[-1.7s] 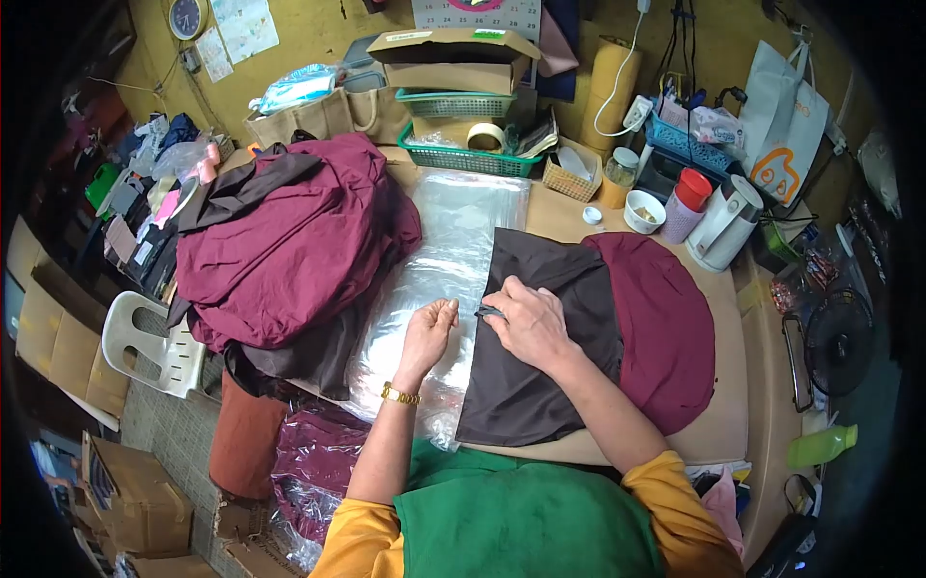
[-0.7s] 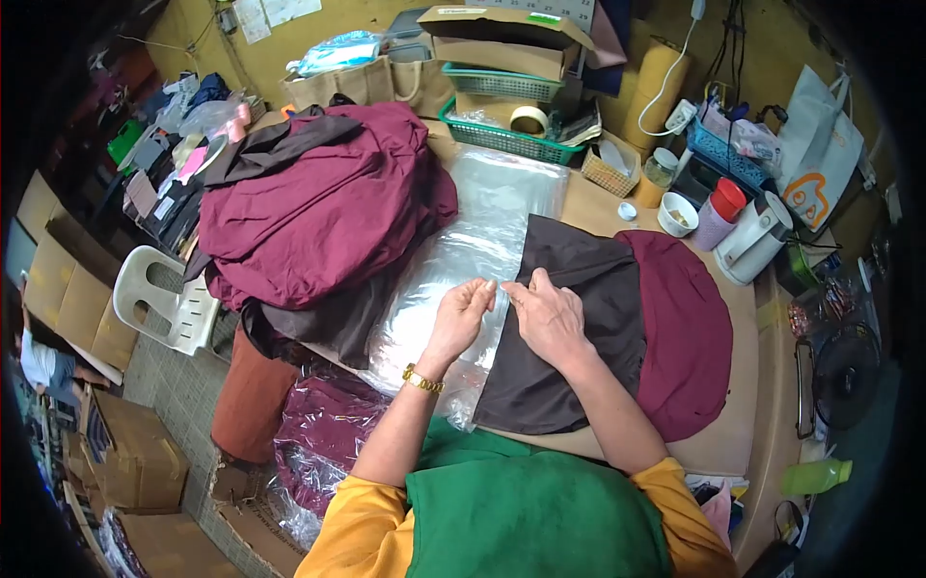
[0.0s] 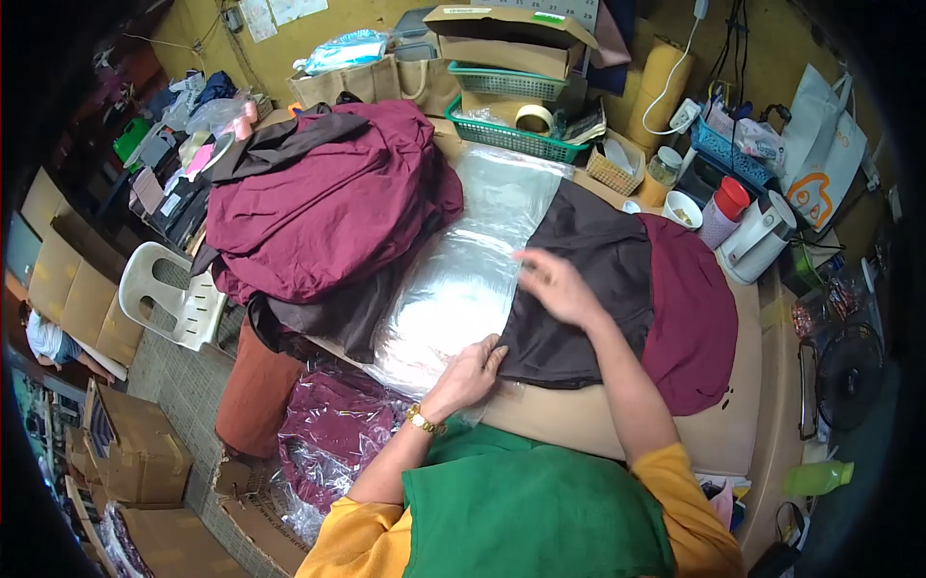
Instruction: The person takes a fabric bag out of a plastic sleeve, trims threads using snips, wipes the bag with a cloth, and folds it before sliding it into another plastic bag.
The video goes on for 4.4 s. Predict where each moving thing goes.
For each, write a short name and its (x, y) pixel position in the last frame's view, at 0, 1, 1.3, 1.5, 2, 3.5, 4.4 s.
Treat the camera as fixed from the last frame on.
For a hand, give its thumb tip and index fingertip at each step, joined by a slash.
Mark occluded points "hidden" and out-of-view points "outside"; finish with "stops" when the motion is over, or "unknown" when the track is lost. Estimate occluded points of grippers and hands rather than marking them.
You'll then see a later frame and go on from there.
black thread snips: hidden (552, 334) (529, 342) (528, 343) (570, 341) (517, 367) (557, 340)
left hand: (504, 353)/(497, 345) (494, 332)/(505, 334) (504, 334)/(511, 346) (505, 341)/(511, 351) (512, 339)/(500, 366) (496, 342)/(486, 373) (497, 351)/(492, 369)
right hand: (521, 279)/(517, 264) (542, 340)/(552, 319) (538, 350)/(542, 337) (538, 351)/(543, 342) (552, 334)/(561, 321) (515, 374)/(525, 360) (543, 352)/(555, 326)

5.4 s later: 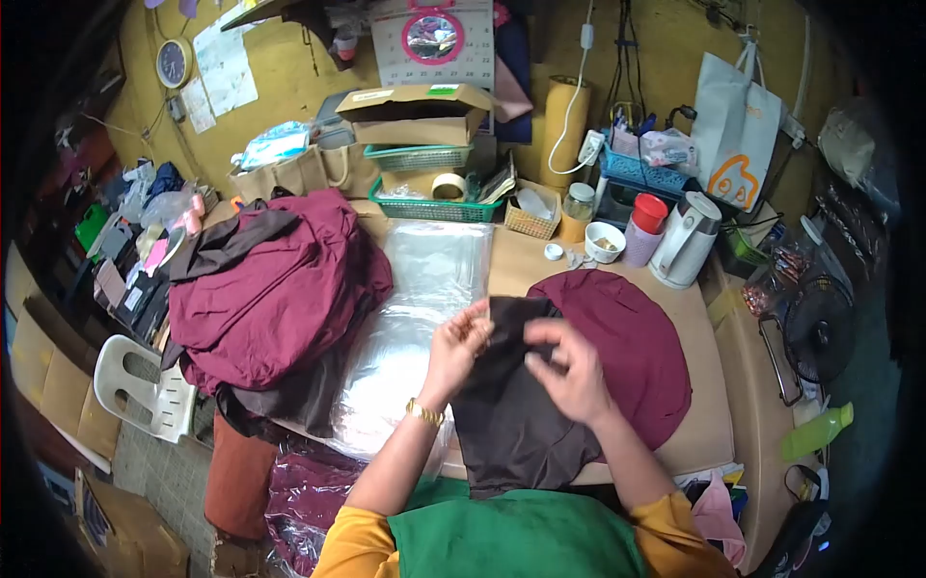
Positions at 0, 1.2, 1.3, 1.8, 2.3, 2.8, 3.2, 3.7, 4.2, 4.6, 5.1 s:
maroon fabric bag with dark lining: (572, 379) (573, 384) (573, 382) (574, 378) (570, 377) (565, 378) (572, 378) (480, 370) (521, 374) stops
black thread snips: (541, 348) (520, 314) (516, 312) (488, 344) (546, 312) (531, 322) (548, 257) (555, 200) (612, 286) (609, 297) (522, 379)
left hand: (490, 323)/(486, 304) (456, 335)/(466, 344) (453, 334)/(463, 346) (455, 339)/(460, 352) (340, 348)/(356, 381) (425, 327)/(432, 344) (483, 417)/(474, 414) (270, 403)/(301, 370) (556, 479)/(555, 479) (520, 466)/(525, 438) (482, 401)/(469, 393)
right hand: (523, 362)/(529, 341) (498, 326)/(509, 316) (504, 326)/(520, 308) (498, 354)/(509, 348) (521, 307)/(533, 321) (505, 319)/(516, 340) (525, 252)/(527, 278) (535, 199)/(529, 215) (601, 282)/(609, 280) (595, 287)/(595, 285) (508, 377)/(515, 372)

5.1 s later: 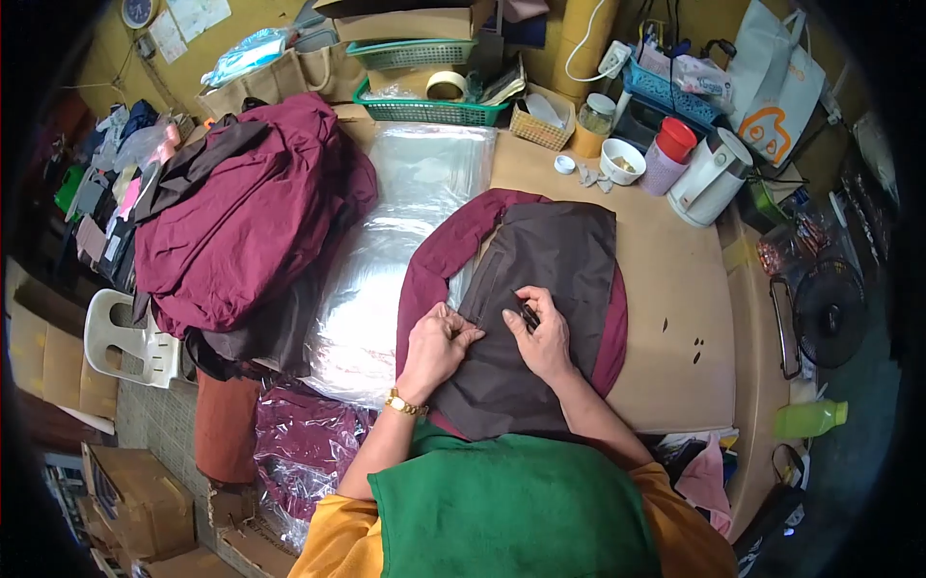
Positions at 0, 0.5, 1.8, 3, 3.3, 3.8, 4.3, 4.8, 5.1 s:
maroon fabric bag with dark lining: (518, 306) (513, 308) (514, 308) (528, 317) (542, 324) (557, 330) (518, 272) (517, 311) (512, 312)
black thread snips: (528, 314) (515, 322) (494, 340) (651, 261) stops
left hand: (479, 334)/(464, 324) (481, 339)/(464, 335) (463, 322)/(458, 328) (462, 310)/(470, 295) (515, 345)/(519, 330) (504, 304)/(497, 284) (602, 219)/(617, 161) (556, 331)/(525, 294) (508, 340)/(497, 315)
right hand: (510, 308)/(519, 302) (502, 324)/(509, 308) (486, 345)/(497, 329) (577, 287)/(584, 292) (549, 290)/(553, 289) (530, 259)/(519, 236) (607, 264)/(591, 239) (599, 361)/(578, 347) (586, 357)/(563, 343)

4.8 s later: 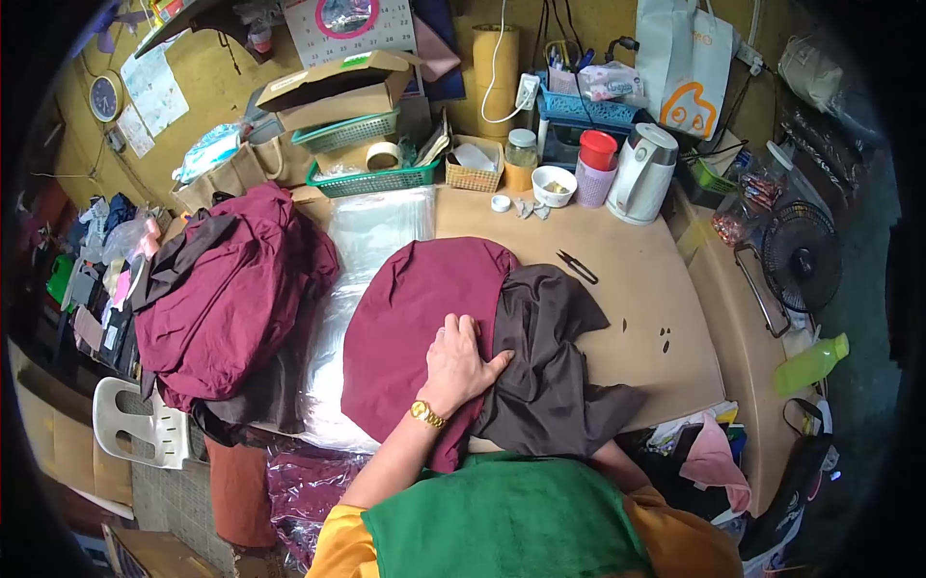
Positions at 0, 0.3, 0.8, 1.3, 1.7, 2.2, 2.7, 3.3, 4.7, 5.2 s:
maroon fabric bag with dark lining: (470, 344) (468, 346) (461, 299) (458, 337) (478, 226) (448, 369) (487, 287) (435, 276) (454, 331) (454, 302)
left hand: (506, 354)/(471, 327) (469, 371)/(456, 352) (533, 381)/(536, 368) (397, 297)/(408, 275) (503, 353)/(491, 361) (512, 335)/(522, 316) (460, 372)/(459, 364) (399, 354)/(388, 345) (439, 407)/(418, 384) (412, 349)/(390, 346)
right hand: (560, 373)/(538, 365) (545, 372)/(523, 364) (463, 346)/(449, 329) (449, 262)/(427, 243) (427, 267)/(412, 246) (453, 369)/(460, 362) (479, 278)/(495, 252) (462, 329)/(475, 277) (503, 382)/(519, 360) (489, 327)/(518, 314)

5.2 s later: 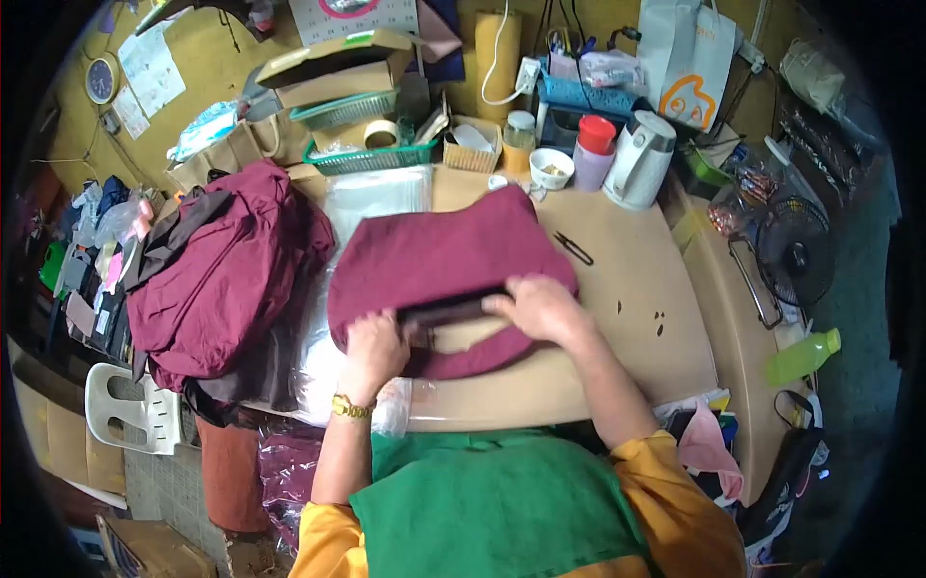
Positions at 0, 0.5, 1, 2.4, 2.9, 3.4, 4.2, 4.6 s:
maroon fabric bag with dark lining: (451, 277) (469, 292) (466, 300) (460, 306) (468, 327) (423, 297) (452, 286) (461, 281)
left hand: (408, 324)/(386, 321) (447, 352)/(439, 337) (488, 355)/(484, 347) (409, 389)/(405, 370) (366, 277)/(364, 275) (450, 374)/(452, 354) (401, 378)/(356, 355) (425, 379)/(388, 350)
right hand: (487, 302)/(515, 290) (472, 365)/(478, 336) (451, 397)/(454, 352) (523, 353)/(523, 340) (539, 243)/(538, 243) (486, 352)/(481, 336) (577, 245)/(578, 241) (429, 377)/(428, 364)

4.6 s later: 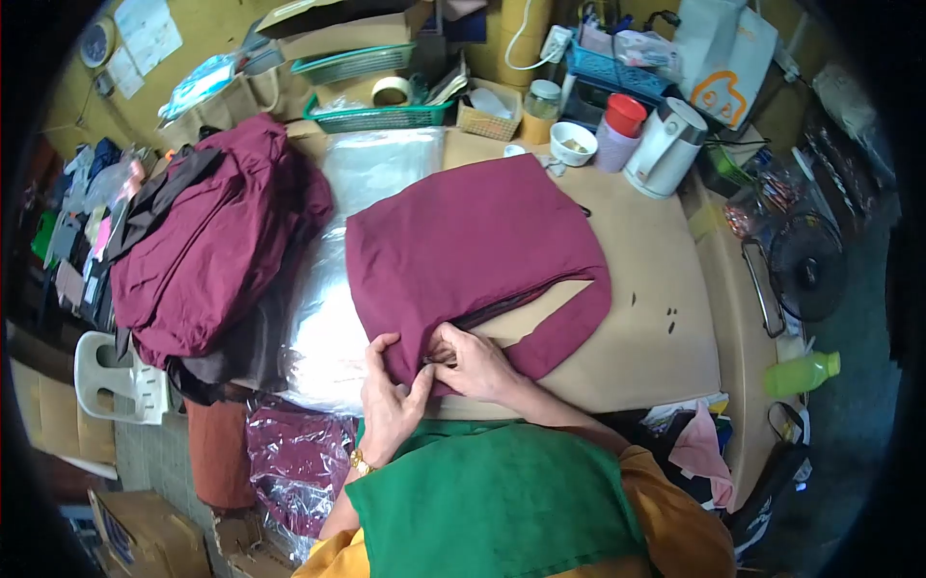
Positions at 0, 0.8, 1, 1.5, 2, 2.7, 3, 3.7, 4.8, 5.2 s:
maroon fabric bag with dark lining: (475, 260) (482, 266) (483, 264) (446, 275) (453, 264) (438, 265) (431, 264) (427, 246) (420, 251) (428, 240)
left hand: (429, 368)/(389, 333) (437, 365)/(431, 346) (433, 365)/(429, 351) (317, 342)/(290, 329) (511, 334)/(505, 340) (509, 306)/(493, 315) (504, 315)/(476, 323) (480, 375)/(456, 354) (491, 272)/(481, 290) (498, 324)/(478, 312)
right hand: (432, 364)/(431, 349) (447, 357)/(455, 358) (474, 327)/(474, 334) (587, 289)/(594, 295) (564, 258)/(564, 287) (533, 313)/(517, 334) (541, 307)/(525, 306) (512, 265)/(497, 281) (523, 281)/(510, 275) (529, 271)/(511, 271)

